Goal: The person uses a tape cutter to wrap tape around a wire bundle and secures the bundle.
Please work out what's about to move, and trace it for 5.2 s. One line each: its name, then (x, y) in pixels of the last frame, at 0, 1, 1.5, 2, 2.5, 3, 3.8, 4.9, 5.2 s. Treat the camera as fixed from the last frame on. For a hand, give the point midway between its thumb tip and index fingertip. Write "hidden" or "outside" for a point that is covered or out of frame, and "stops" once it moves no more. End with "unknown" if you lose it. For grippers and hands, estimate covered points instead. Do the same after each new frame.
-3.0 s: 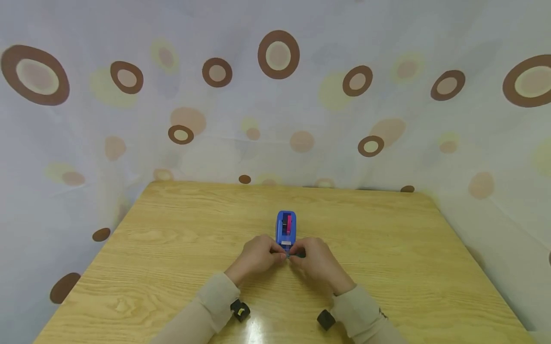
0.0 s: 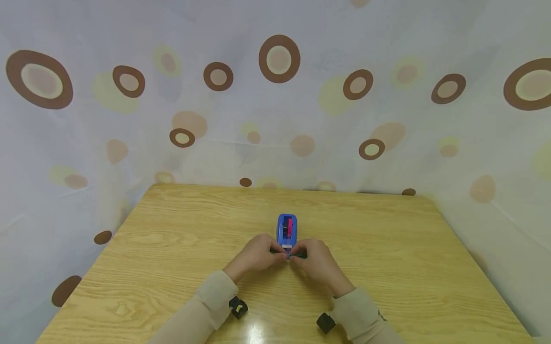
left hand: (293, 254) (291, 254) (292, 254) (292, 253) (293, 253) (291, 251) (286, 243) stops

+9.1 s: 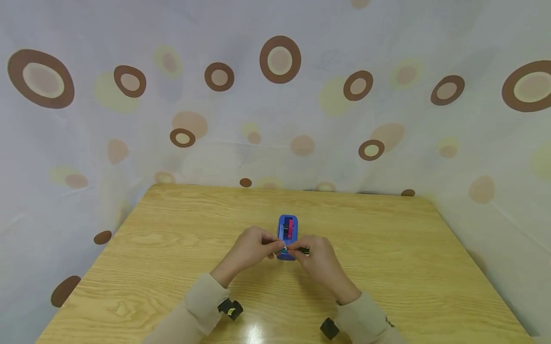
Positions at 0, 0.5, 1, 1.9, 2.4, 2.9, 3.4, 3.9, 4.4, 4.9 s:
bundle of dark green wires: (286, 249) (288, 245) (289, 242) (293, 241) (294, 241) (295, 243) (295, 243) (294, 243) (291, 244) (289, 246)

